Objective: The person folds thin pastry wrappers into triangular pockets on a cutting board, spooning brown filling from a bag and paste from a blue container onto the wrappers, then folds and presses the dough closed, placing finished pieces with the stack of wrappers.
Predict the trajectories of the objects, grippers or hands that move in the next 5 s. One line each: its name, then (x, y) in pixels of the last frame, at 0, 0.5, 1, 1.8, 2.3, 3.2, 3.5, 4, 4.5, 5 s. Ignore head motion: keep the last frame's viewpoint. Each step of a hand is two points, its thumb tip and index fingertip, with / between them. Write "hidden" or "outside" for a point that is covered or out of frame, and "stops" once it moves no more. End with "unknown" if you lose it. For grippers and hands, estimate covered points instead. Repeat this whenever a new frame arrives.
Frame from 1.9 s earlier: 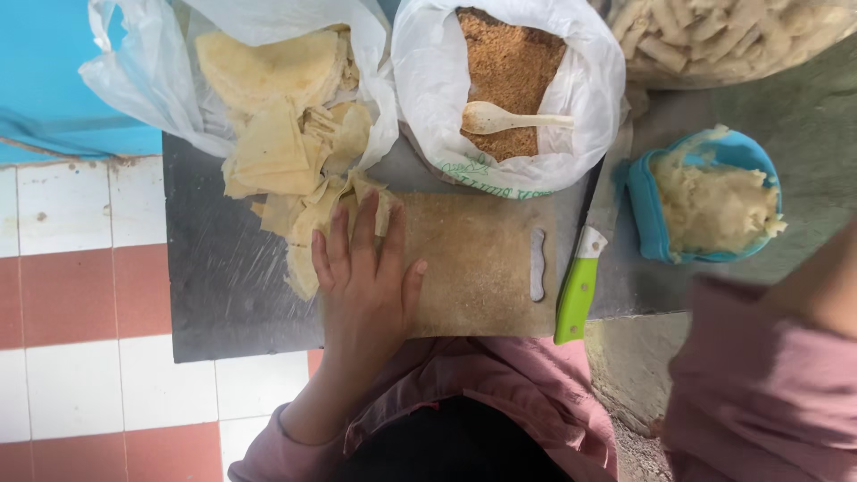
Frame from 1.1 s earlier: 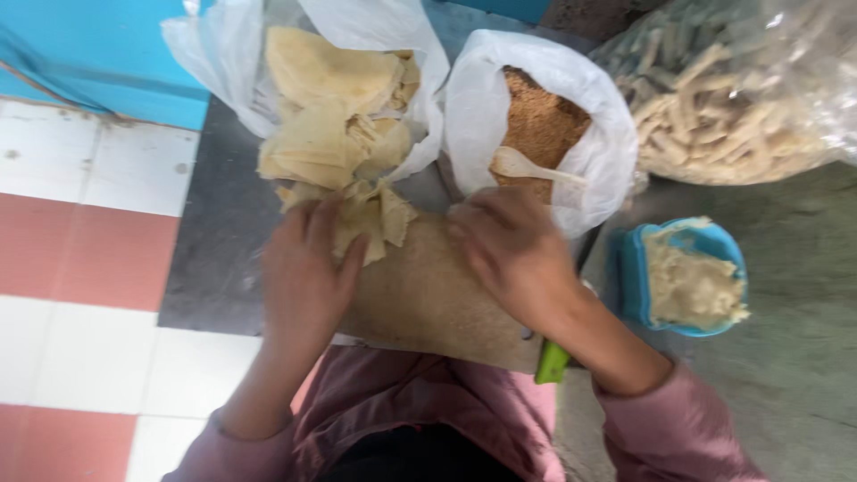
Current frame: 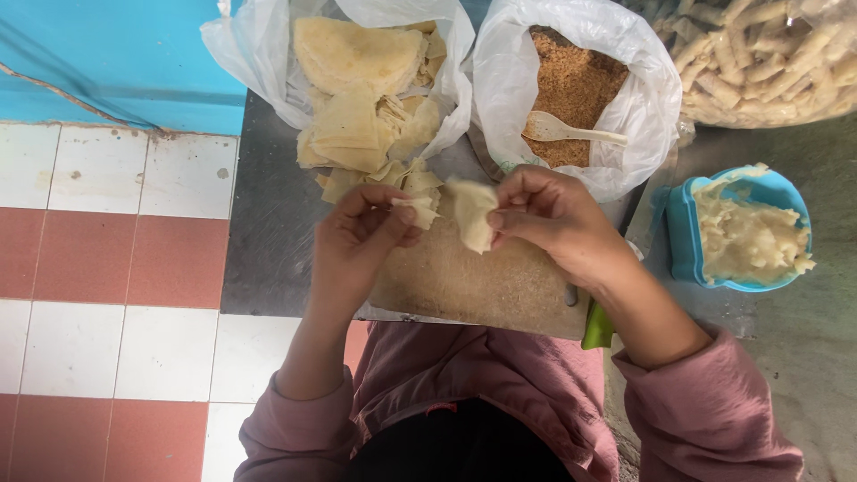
triangular pastry wrapper: (471, 214) (474, 253) (515, 280) (529, 268) (580, 310) (514, 284) (491, 275) (507, 272) (510, 280) (496, 271)
left hand: (402, 213)/(402, 199) (444, 232)/(479, 228) (495, 288)/(507, 267) (514, 274)/(526, 260) (555, 306)/(560, 285) (492, 283)/(482, 280) (477, 274)/(465, 270) (481, 274)/(474, 269) (484, 278)/(475, 274) (470, 269)/(465, 263)
right hand: (493, 219)/(495, 210) (503, 285)/(490, 267) (524, 272)/(528, 256) (542, 314)/(533, 286) (739, 316)/(729, 292) (559, 309)/(550, 278) (516, 289)/(491, 249) (652, 291)/(679, 264) (635, 290)/(681, 284) (595, 153)/(603, 154)

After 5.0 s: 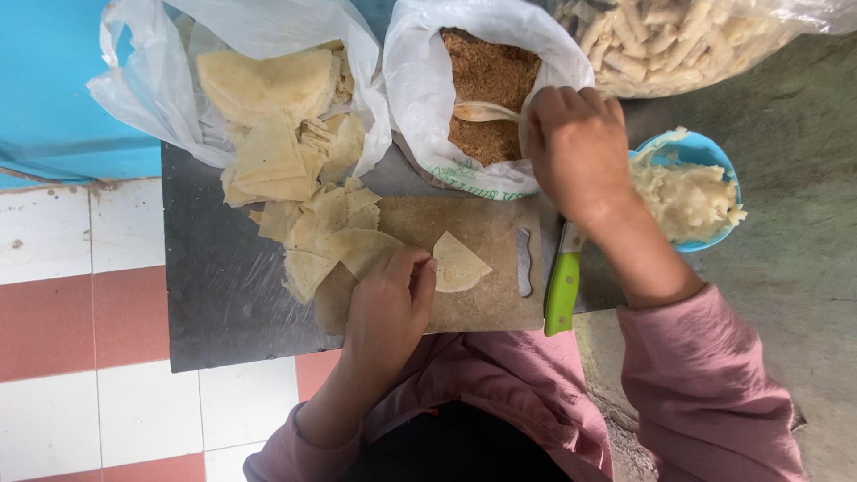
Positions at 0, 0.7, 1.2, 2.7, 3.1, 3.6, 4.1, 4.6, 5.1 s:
white plastic spoon: (490, 112) (516, 116) (510, 122) (485, 110) stops
triangular pastry wrapper: (458, 264) (454, 258) (450, 261) (444, 257) (449, 253) stops
left hand: (430, 267)/(424, 261) (425, 270)/(420, 255) (419, 275)/(413, 265) (433, 273)/(429, 266) (437, 268)/(429, 262) (439, 270)/(441, 255) (443, 283)/(442, 268) (443, 275)/(434, 259) (440, 249)/(428, 245)
right hand: (534, 121)/(542, 121) (570, 103)/(560, 101) (561, 107)/(553, 105) (476, 245)/(490, 235) (477, 258)/(471, 241) (460, 266)/(454, 251) (464, 265)/(469, 261) (462, 271)/(458, 252) (460, 254)/(459, 241)

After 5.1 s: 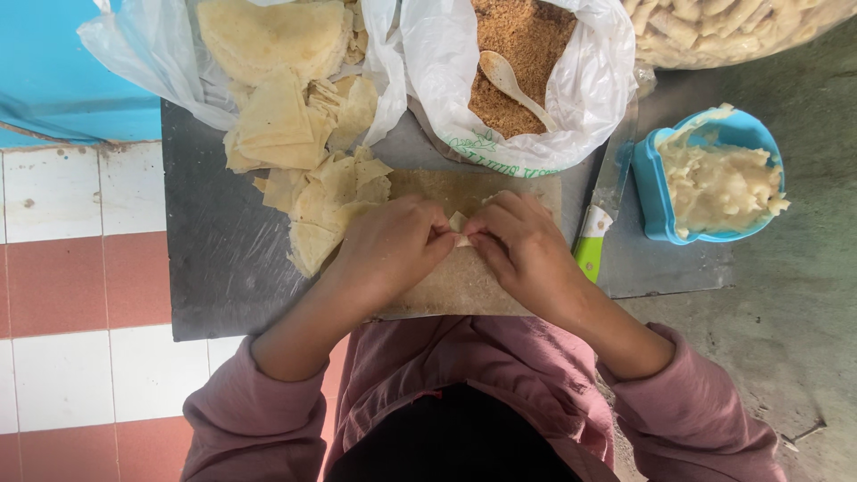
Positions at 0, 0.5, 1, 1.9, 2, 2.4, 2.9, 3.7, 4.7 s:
triangular pastry wrapper: (459, 233) (460, 224) (462, 215) hidden hidden hidden hidden hidden hidden
triangular pastry wrapper: (354, 217) (354, 217) (354, 217) (354, 217) (354, 217) (356, 229) (396, 239) (464, 256) (471, 254)
left hand: (452, 235)/(440, 230) (434, 267)/(445, 212) (442, 237)/(444, 183) (318, 218)/(304, 171) (319, 210)/(307, 172) (333, 220)/(319, 205) (426, 308)/(444, 291) (461, 269)/(459, 253) (444, 264)/(435, 252)
right hand: (473, 241)/(474, 227) (489, 257)/(472, 214) (483, 236)/(474, 188) unknown

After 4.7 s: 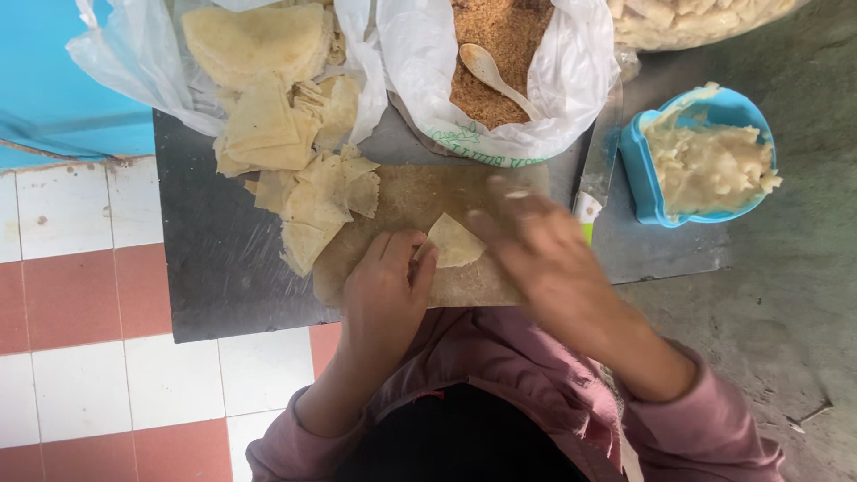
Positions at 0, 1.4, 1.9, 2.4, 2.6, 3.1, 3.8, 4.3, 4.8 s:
white plastic spoon: (491, 75) (500, 74) (501, 79) (482, 212) (465, 220) (463, 221) (509, 83) stops
triangular pastry wrapper: (453, 241) (438, 211) (432, 210) (418, 214) (417, 217) (414, 217) (426, 207) (450, 219) (452, 226)
left hand: (430, 254)/(421, 243) (417, 234)/(414, 228) (414, 232)/(410, 225) (412, 235)/(405, 230) (412, 236)/(407, 230) (413, 238)/(411, 228) (424, 231)/(417, 225) (428, 239)/(424, 234) (431, 240)/(426, 238)
right hand: (509, 263)/(477, 214) (543, 70)/outside (552, 65)/(578, 1) (533, 205)/(554, 149) (512, 227)/(517, 189) (515, 249)/(513, 217) (574, 193)/(556, 104) (672, 261)/(706, 189) (577, 263)/(577, 239)

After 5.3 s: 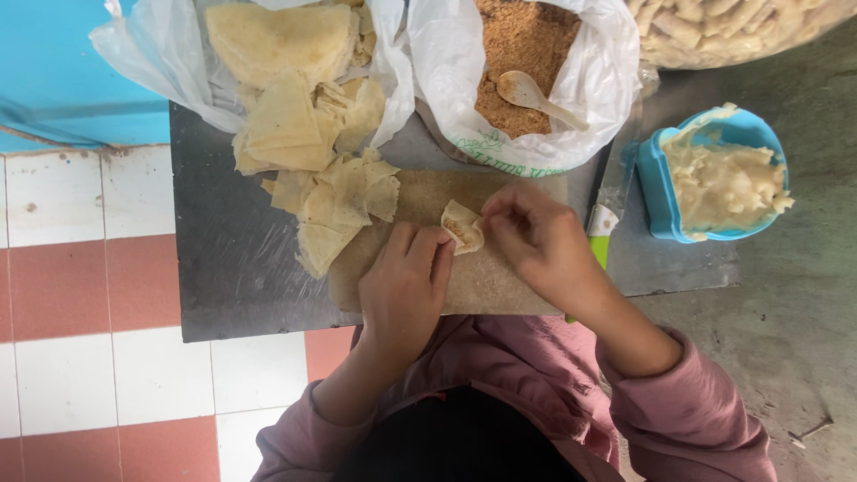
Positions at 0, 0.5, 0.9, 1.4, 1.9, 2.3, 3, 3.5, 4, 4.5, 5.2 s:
triangular pastry wrapper: (462, 226) (459, 222) (460, 224) (463, 221) (465, 225) (460, 222) (458, 218) (461, 218) (457, 218) (460, 216) (460, 207)
left hand: (451, 246)/(443, 240) (451, 249)/(460, 232) (447, 252)/(452, 239) (439, 263)/(452, 237) (450, 235)/(443, 227) (445, 255)/(444, 237) (447, 228)/(437, 222) (430, 255)/(444, 216) (447, 240)/(440, 205) (453, 233)/(453, 217) (448, 239)/(460, 205)
right hand: (493, 224)/(491, 216) (473, 240)/(478, 206) (500, 276)/(480, 247) (480, 244)/(480, 231) (473, 233)/(484, 224) (485, 254)/(473, 229) (471, 221)/(478, 211) (492, 242)/(474, 212) (490, 243)/(472, 214) (479, 233)/(472, 211) (473, 230)/(468, 210)

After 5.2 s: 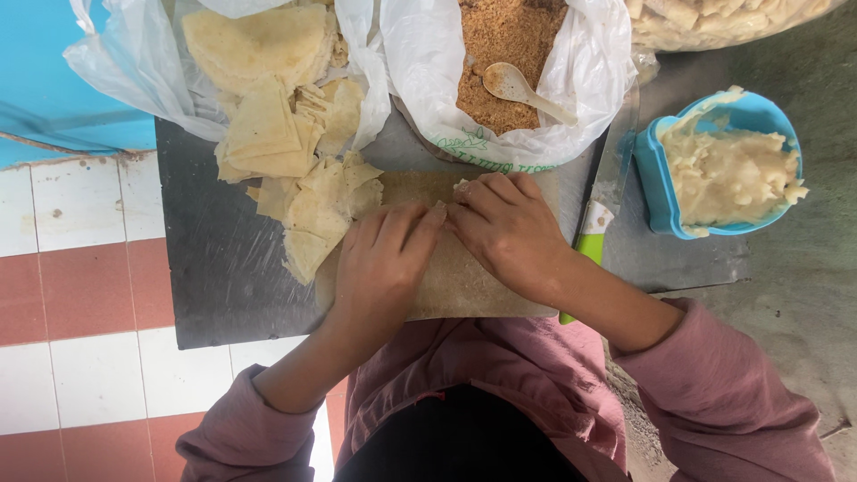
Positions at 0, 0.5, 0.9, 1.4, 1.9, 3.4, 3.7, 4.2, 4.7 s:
triangular pastry wrapper: (441, 209) (440, 206) (437, 200) (433, 207) (432, 179) hidden hidden hidden hidden
small bunch of pastry wrappers: hidden hidden hidden hidden hidden (237, 119) (231, 137) (340, 232) (469, 223)
left hand: (428, 243)/(438, 207) (419, 241)/(429, 198) (421, 236)/(424, 174) (339, 224)/(307, 160) (350, 228)/(311, 170) (264, 205)/(247, 175) (267, 163)/(189, 98) (333, 227)/(369, 207) (443, 229)/(459, 209)
right hand: (458, 232)/(450, 211) (453, 228)/(445, 206) (455, 218)/(441, 184) (448, 220)/(444, 204) (442, 200)/(441, 182) (345, 177)/(332, 181) (249, 139)/(225, 118) (387, 260)/(339, 241) (514, 239)/(504, 227)

